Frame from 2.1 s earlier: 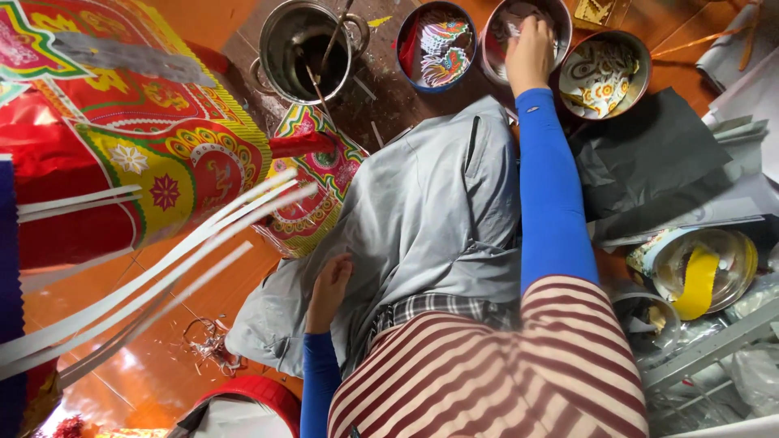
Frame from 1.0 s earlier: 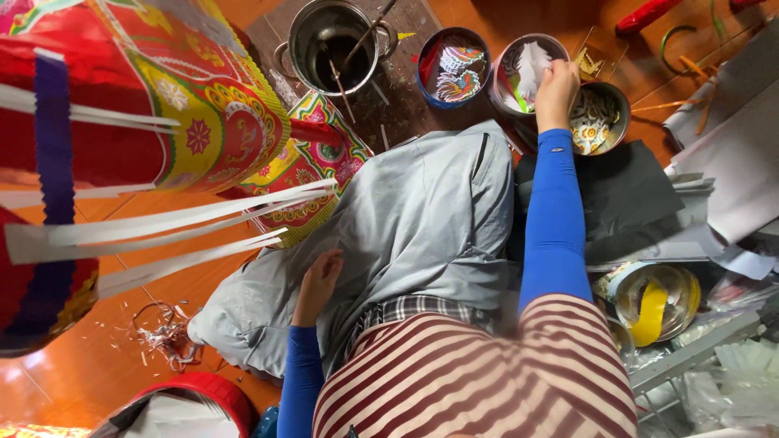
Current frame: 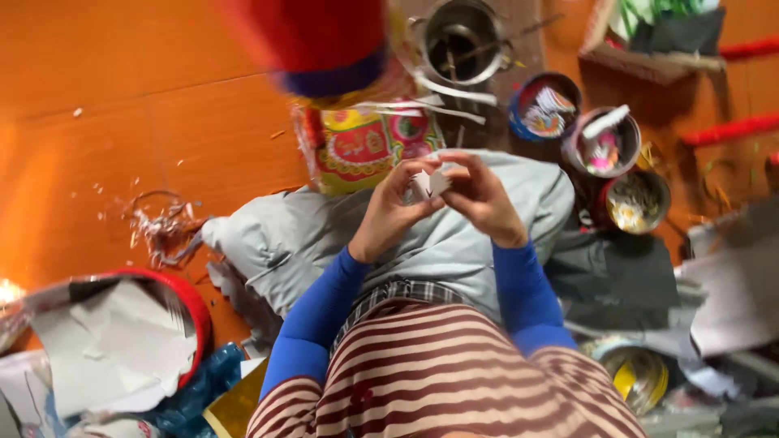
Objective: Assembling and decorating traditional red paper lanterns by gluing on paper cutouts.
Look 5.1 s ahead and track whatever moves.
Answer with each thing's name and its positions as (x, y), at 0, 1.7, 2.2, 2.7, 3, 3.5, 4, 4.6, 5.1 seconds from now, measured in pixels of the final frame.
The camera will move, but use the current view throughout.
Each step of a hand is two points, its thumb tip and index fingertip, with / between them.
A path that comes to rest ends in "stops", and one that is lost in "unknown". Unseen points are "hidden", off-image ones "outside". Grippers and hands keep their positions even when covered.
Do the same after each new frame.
white jagged paper cutout: (430, 184) outside outside outside outside outside outside outside outside
left hand: (435, 205)/(430, 173) outside outside outside (232, 44)/outside (282, 136)/(250, 43) (268, 145)/(243, 45) (273, 148)/(232, 61) (236, 152)/(216, 112)

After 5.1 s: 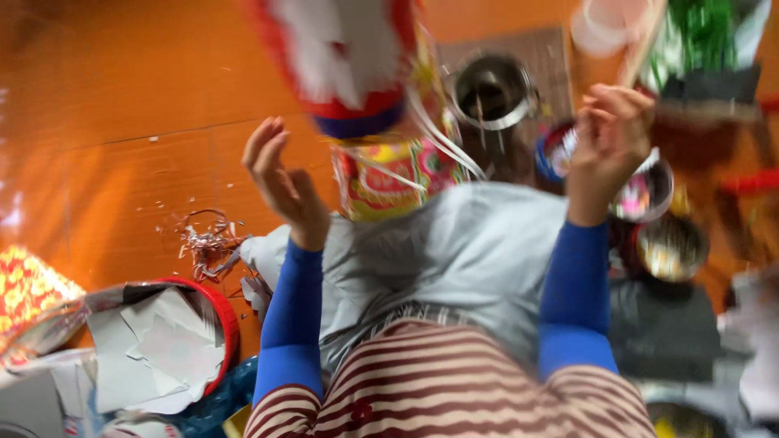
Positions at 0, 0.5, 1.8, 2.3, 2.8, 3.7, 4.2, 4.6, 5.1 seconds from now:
paper eye cutout: hidden hidden hidden hidden hidden hidden hidden (420, 200) (349, 161)
paper eye cutout: hidden hidden hidden hidden hidden hidden hidden (425, 198) (447, 182)
left hand: (295, 167)/(282, 134) (454, 234)/(459, 222) (364, 213)/(361, 214) (365, 212)/(362, 214) (365, 212)/(362, 215) (369, 209)/(365, 211) (371, 210)/(368, 204) (412, 205)/(412, 196) (359, 168)/(354, 163)
right hand: (587, 101)/(596, 90) (646, 251)/(653, 246) unknown

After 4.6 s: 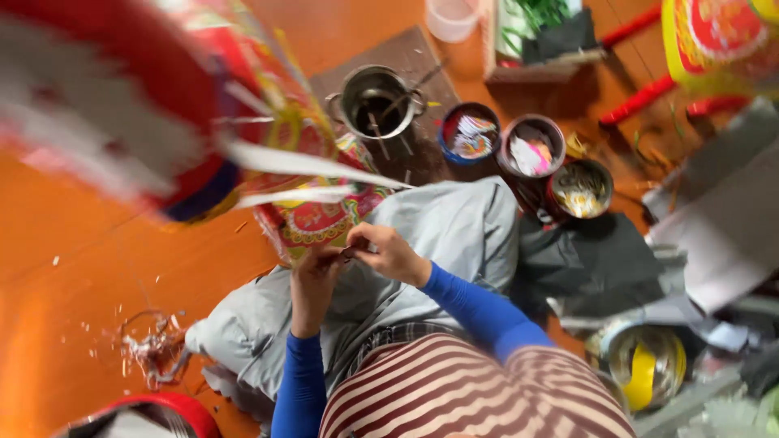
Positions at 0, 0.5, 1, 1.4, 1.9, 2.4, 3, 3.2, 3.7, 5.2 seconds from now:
paper eye cutout: (347, 253) (246, 257) (140, 107) (149, 107) (139, 110) (142, 121) (143, 122) (135, 117) (154, 95) (189, 69)
paper eye cutout: (353, 249) (354, 244) (350, 123) (282, 40) (271, 48) (263, 58) (262, 64) (259, 56) (258, 50) (270, 52)
left hand: (342, 259)/(340, 251) (260, 258)/(251, 257) (140, 107)/(85, 103) (149, 107)/(113, 110) (153, 128)/(118, 120) (148, 133)/(103, 95) (139, 139)/(104, 98) (155, 166)/(123, 130) (171, 171)/(139, 128) (112, 156)/(92, 127)
right hand: (353, 252)/(350, 242) (358, 245)/(351, 239) (344, 125)/(356, 112) (294, 32)/(313, 10) (267, 37)/(280, 27) (263, 51)/(250, 27) (273, 53)/(255, 27) (281, 55)/(272, 32) (260, 51)/(251, 26) (339, 44)/(332, 12)

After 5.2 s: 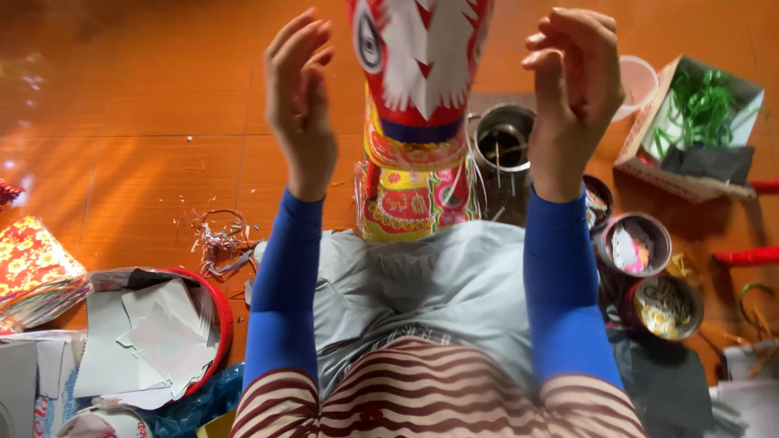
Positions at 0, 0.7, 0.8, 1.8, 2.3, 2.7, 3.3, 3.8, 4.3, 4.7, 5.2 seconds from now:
small yellow paper ornament: hidden hidden hidden hidden hidden (662, 295) hidden hidden hidden (391, 245) (323, 209)
small yellow paper ornament: hidden hidden hidden hidden hidden (663, 296) hidden hidden hidden (395, 246) (385, 246)
left hand: (316, 66)/(321, 37) (387, 223)/(392, 217) (396, 222)/(400, 216) (394, 221)/(397, 213) (396, 221)/(399, 214) (398, 222)/(402, 214) (371, 250)/(376, 240) (371, 255)/(373, 247) (391, 270)/(394, 265) (389, 243)/(401, 243) (333, 211)/(332, 206)
right hand: (543, 52)/(553, 24) (643, 293)/(639, 293) (643, 291)/(647, 289) (643, 284)/(650, 289) (657, 293)/(663, 294) (661, 289)/(671, 290) (625, 312)/(637, 321) (638, 313)/(641, 317) (611, 281)/(611, 281) (393, 254)/(394, 250) (389, 259)/(380, 245)

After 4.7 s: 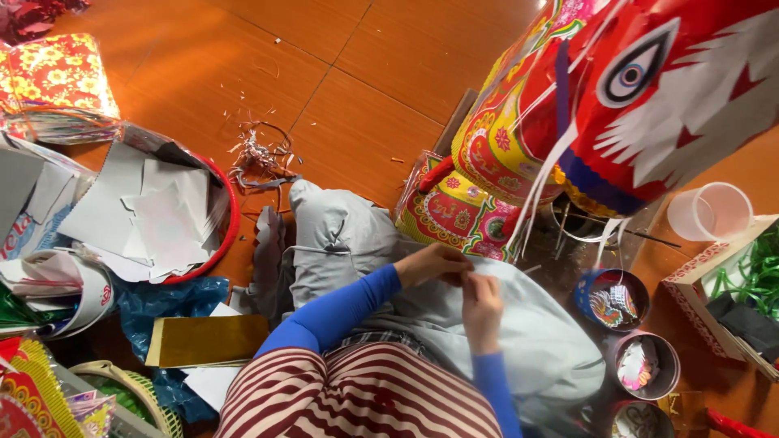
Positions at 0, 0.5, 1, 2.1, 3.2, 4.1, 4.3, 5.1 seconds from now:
small yellow paper ornament: (467, 268) (419, 200) (432, 192) hidden (504, 243) (501, 240) (498, 242) (553, 128)
small yellow paper ornament: (471, 271) (465, 268) (507, 277) hidden (494, 245) (489, 241) (487, 243) (638, 176)
left hand: (465, 265)/(473, 269) (428, 207)/(429, 202) (433, 199)/(436, 193) (395, 219)/(389, 215) (494, 247)/(502, 239) (490, 241)/(500, 236) (486, 244)/(496, 238) (533, 153)/(538, 119)
right hand: (469, 280)/(472, 276) (461, 280)/(460, 264) (510, 275)/(509, 269) (579, 199)/(576, 194) (517, 260)/(520, 247) (504, 260)/(509, 240) (501, 264)/(502, 244) (689, 215)/(716, 208)

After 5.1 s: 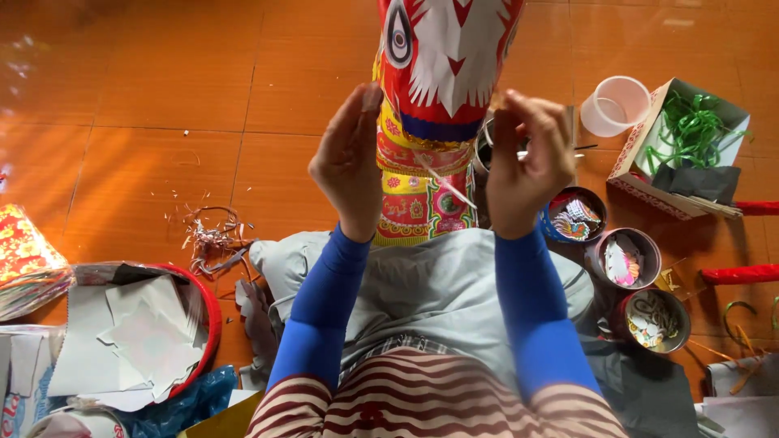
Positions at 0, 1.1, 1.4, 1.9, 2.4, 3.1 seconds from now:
small yellow paper ornament: (497, 100) (484, 96) (478, 105) (320, 85) hidden hidden
left hand: (374, 119)/(360, 90) (419, 155)/(388, 107) (408, 160)/(384, 113) (361, 203)/(364, 189) (407, 269)/(414, 275) (373, 223)/(379, 216)
right hand: (503, 108)/(514, 94) (489, 105)/(495, 90) (487, 114)/(496, 96) (644, 223)/(651, 228) (604, 304)/(603, 304) (581, 294)/(591, 288)

